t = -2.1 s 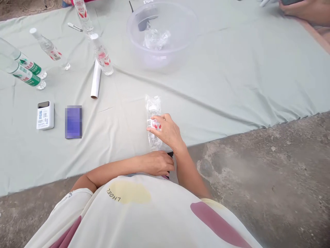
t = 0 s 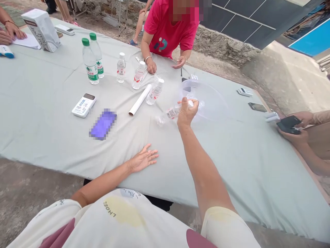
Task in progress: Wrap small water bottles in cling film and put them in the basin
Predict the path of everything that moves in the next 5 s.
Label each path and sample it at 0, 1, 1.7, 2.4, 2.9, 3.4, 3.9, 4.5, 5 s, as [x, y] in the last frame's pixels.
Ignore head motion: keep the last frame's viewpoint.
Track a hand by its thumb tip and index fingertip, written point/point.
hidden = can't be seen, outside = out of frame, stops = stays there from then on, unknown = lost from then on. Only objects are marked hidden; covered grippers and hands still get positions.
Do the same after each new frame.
small red-label water bottle in cling film: [174, 112] [169, 94] stops
sheet of clear cling film: hidden hidden hidden [167, 128] [158, 162] [149, 157] [141, 154] [151, 151] [152, 154]
left hand: [152, 151]/[149, 144] [151, 152]/[153, 146] [152, 152]/[155, 148] [147, 144]/[149, 140] [154, 152]/[156, 148] [124, 153]/[123, 155] [151, 163]/[153, 165] [144, 167]/[140, 144] [130, 147]/[130, 135]
right hand: [186, 97]/[186, 102] [193, 82]/[188, 86] [189, 103]/[191, 101] [175, 143]/[170, 138] [170, 157]/[154, 156] [169, 151]/[168, 152] [155, 145]/[157, 147] [175, 140]/[174, 137] [151, 177]/[153, 163]

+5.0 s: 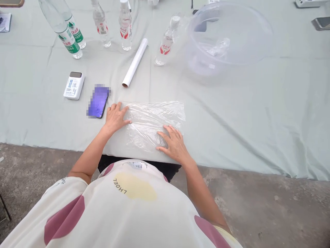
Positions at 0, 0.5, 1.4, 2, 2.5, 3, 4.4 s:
small red-label water bottle: [125, 27] [125, 27] [118, 31] [112, 35] [138, 138] [134, 123] [133, 128]
left hand: [130, 122]/[129, 109] [137, 130]/[142, 121] unknown
right hand: [156, 145]/[157, 133] [157, 136]/[157, 127] [194, 142]/[193, 136] [185, 142]/[184, 137] [138, 144]/[146, 125] [134, 128]/[141, 113] [125, 119]/[131, 121]

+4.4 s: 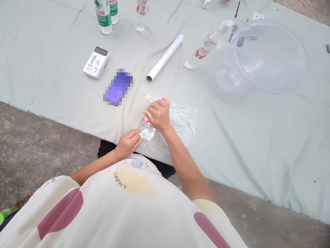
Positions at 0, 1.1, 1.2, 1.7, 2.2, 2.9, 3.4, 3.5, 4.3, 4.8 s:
small red-label water bottle: [150, 123] [167, 126] [166, 126] [165, 126] [168, 125] [171, 128] [176, 127] [177, 127] [180, 127] [184, 127]
sheet of clear cling film: [169, 124] [175, 129] [176, 129] [174, 128] [175, 128] [179, 128] [181, 125] [184, 126] [182, 128] [187, 127]
left hand: [141, 139]/[140, 143] [159, 149]/[159, 147] [159, 150]/[159, 147] [159, 150]/[160, 147] [160, 151]/[160, 148] [164, 156]/[160, 154] [164, 153]/[168, 151] [163, 150]/[169, 149] [156, 145]/[164, 144] [158, 140]/[165, 144]
right hand: [142, 111]/[146, 115] [167, 104]/[171, 101] [164, 103]/[167, 103] [169, 99]/[173, 103] [196, 88]/[192, 91] [179, 110]/[176, 112] [198, 133]/[193, 134] [195, 142]/[190, 146] [180, 147]/[184, 146] [203, 159]/[200, 158]

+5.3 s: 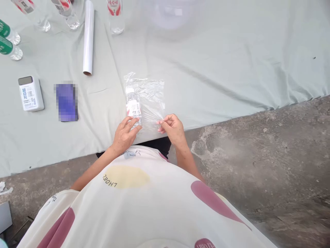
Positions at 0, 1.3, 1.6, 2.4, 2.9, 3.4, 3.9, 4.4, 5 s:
small red-label water bottle: [133, 107] [164, 107] [163, 109] [142, 117] [139, 104] [121, 36] [107, 14] [107, 9] [107, 9]
sheet of clear cling film: [146, 103] [163, 108] [162, 110] [142, 117] [139, 104] [122, 36] [108, 14] [106, 6] [106, 6]
left hand: [132, 129]/[141, 128] [177, 150]/[177, 153] [154, 129]/[152, 128] [132, 112]/[136, 117] [121, 97]/[135, 95] [130, 104]/[135, 99] [132, 105]/[137, 98] stops
right hand: [160, 121]/[164, 122] [157, 92]/[159, 86] [161, 91]/[166, 88] [137, 118]/[144, 120] [137, 94]/[134, 89] outside [98, 2]/outside [152, 64]/[156, 50] [238, 108]/[243, 103]

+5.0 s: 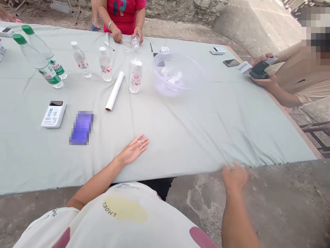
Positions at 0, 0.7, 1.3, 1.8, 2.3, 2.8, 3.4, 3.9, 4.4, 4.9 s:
white roll of cling film: [115, 91] [115, 91] [115, 91] [115, 91] [115, 91] [115, 87] [121, 80] [120, 82] stops
left hand: [141, 140]/[144, 134] [138, 171]/[140, 171] [98, 133]/[95, 122] [106, 86]/[93, 77] [111, 76]/[102, 71] [118, 96]/[114, 92] [126, 88]/[120, 85] [145, 161]/[147, 147] [144, 162]/[146, 148] [139, 131]/[139, 127]
right hand: [224, 161]/[228, 158] [161, 116]/[161, 111] [161, 116]/[162, 112] [161, 116]/[162, 111] [161, 115]/[161, 111] [161, 115]/[161, 111] [162, 115]/[161, 111] [184, 74]/[184, 79] unknown

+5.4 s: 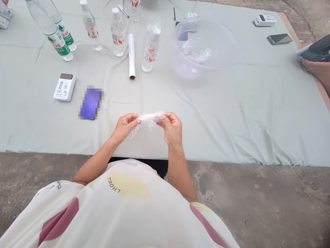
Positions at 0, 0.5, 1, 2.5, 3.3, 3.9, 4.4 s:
crumpled piece of clear cling film: [148, 120] [146, 131] [144, 115] [146, 124] [153, 128] [145, 119] [142, 124]
left hand: [142, 121]/[141, 120] [133, 114]/[136, 117] [145, 115]/[140, 116] [123, 113]/[120, 113] [144, 111]/[140, 112] [123, 97]/[119, 96] [116, 118]/[115, 117]
right hand: [160, 115]/[159, 118] [159, 109]/[158, 113] [148, 115]/[145, 118] [165, 119]/[169, 120] [173, 124]/[176, 124] [174, 126]/[176, 127] [169, 122]/[168, 123]

